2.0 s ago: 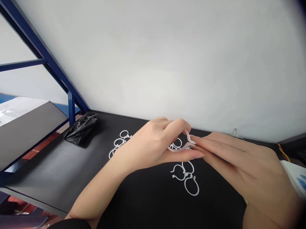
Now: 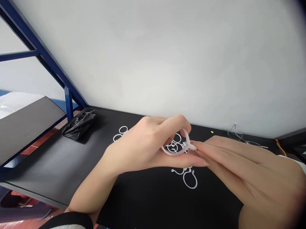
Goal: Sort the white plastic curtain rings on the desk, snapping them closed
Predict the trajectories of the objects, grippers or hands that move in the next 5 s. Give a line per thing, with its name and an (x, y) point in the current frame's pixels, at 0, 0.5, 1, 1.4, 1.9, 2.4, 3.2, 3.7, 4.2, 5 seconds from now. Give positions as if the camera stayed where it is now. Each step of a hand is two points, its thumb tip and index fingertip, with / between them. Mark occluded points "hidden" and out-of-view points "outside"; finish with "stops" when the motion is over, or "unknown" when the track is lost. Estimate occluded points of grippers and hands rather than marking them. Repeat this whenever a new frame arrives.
white plastic curtain ring: hidden hidden hidden hidden (166, 138) (167, 140) (167, 134) (177, 128) stops
white plastic curtain ring: hidden hidden hidden hidden hidden hidden hidden (178, 139) (177, 139) (170, 132)
left hand: (207, 166)/(183, 140) (205, 160)/(181, 138) (157, 120)/(147, 121) (143, 136)/(140, 130) (141, 141)/(138, 133) (144, 143)/(137, 133) (159, 144)/(158, 131) (176, 153)/(168, 141) (175, 149)/(168, 147) (171, 132)/(171, 131)
right hand: (204, 156)/(185, 155) (202, 151)/(186, 152) (178, 131)/(175, 128) (166, 136)/(165, 138) (169, 137)/(169, 140) (168, 137)/(169, 140) (168, 130)/(170, 134) (176, 123)/(177, 128) (179, 122)/(181, 128) (180, 122)/(182, 128)

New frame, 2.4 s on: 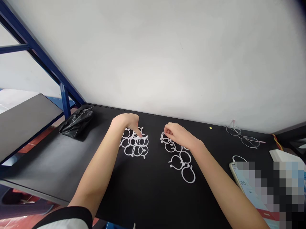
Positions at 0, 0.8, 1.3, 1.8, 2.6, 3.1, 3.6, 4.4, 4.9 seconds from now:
white plastic curtain ring: (166, 136) (165, 130) (175, 123) (178, 122) (176, 122) (179, 122) (175, 123) (175, 119) (178, 116)
white plastic curtain ring: hidden hidden (176, 134) (174, 135) (167, 127) (165, 125) (165, 116) (170, 120) (171, 123)
left hand: (142, 139)/(136, 130) (157, 140)/(156, 128) (174, 148)/(166, 137) (173, 144)/(166, 142) (169, 127)/(168, 126) (166, 126)/(167, 118) (163, 121)/(166, 106) (168, 124)/(168, 118) (171, 124)/(171, 114)
right hand: (167, 133)/(167, 136) (167, 126)/(168, 130) (174, 118)/(175, 124) (177, 117)/(179, 123) (178, 117)/(180, 123) (180, 118)/(190, 127) (175, 127)/(182, 133) (177, 129)/(175, 132) (180, 126)/(176, 128)

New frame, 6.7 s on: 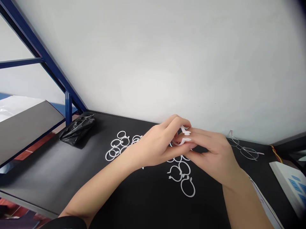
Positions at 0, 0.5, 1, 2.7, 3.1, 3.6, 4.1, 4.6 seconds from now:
white plastic curtain ring: (180, 136) (178, 144) (180, 146) (180, 159) (178, 157) (177, 158) (177, 157) (169, 138)
left hand: (194, 146)/(191, 131) (198, 159)/(180, 145) (198, 160)/(179, 146) (204, 172)/(186, 155) (204, 169)/(186, 155) (202, 167)/(184, 158) (204, 173)/(187, 158) (190, 153)/(176, 136)
right hand: (181, 143)/(176, 147) (191, 151)/(192, 157) unknown

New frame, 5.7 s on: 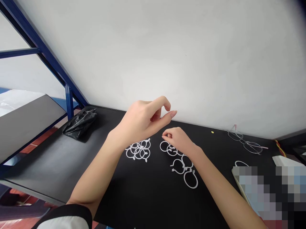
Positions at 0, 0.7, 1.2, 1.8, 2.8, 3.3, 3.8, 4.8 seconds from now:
white plastic curtain ring: (167, 138) (172, 129) (183, 137) (172, 140) (180, 144) (179, 144) (177, 145) (176, 148)
left hand: (172, 114)/(167, 115) (188, 128)/(172, 118) (216, 148)/(194, 128) (219, 186)/(188, 134) (228, 183)/(190, 138) (225, 174)/(186, 140) (220, 179)/(186, 143) (218, 184)/(183, 144)
right hand: (164, 136)/(164, 140) (172, 126)/(172, 129) (187, 128)/(188, 132) (193, 143)/(186, 147) (202, 145)/(191, 148) (203, 153)/(195, 158) (206, 153)/(196, 167) (204, 157)/(197, 167)

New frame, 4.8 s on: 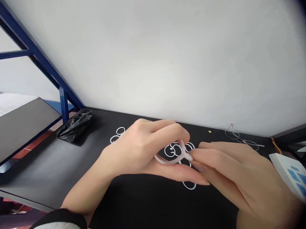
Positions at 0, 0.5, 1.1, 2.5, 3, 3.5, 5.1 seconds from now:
white plastic curtain ring: (170, 151) (168, 148) (162, 130) hidden hidden hidden hidden
white plastic curtain ring: hidden hidden hidden (170, 139) (171, 142) (170, 124) (171, 150)
white plastic curtain ring: hidden hidden (170, 152) (170, 152) (167, 151) (161, 152) (161, 152)
left hand: (212, 190)/(177, 148) (214, 200)/(178, 146) (187, 151)/(170, 125) (166, 116)/(158, 120) (166, 117)/(159, 120) (176, 128)/(165, 123) (193, 163)/(179, 147)
right hand: (198, 160)/(192, 170) (189, 153)/(185, 151) (178, 135)/(175, 137) (175, 143)/(172, 145) (173, 145)/(171, 145) (170, 123)/(172, 123) (197, 155)/(191, 162)

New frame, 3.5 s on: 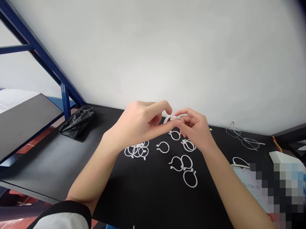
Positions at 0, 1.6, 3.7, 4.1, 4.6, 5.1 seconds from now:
white plastic curtain ring: (173, 118) (174, 142) (172, 144) (164, 126) (136, 142) (138, 143)
left hand: (178, 123)/(167, 119) (195, 156)/(182, 141) (195, 157)/(180, 142) (178, 137)/(167, 109) (157, 115)/(151, 106) (158, 115)/(151, 107)
right hand: (172, 119)/(174, 119) (200, 149)/(194, 155) (200, 150)/(191, 147) (180, 131)/(177, 133) (138, 141)/(138, 146) (143, 136)/(145, 141)

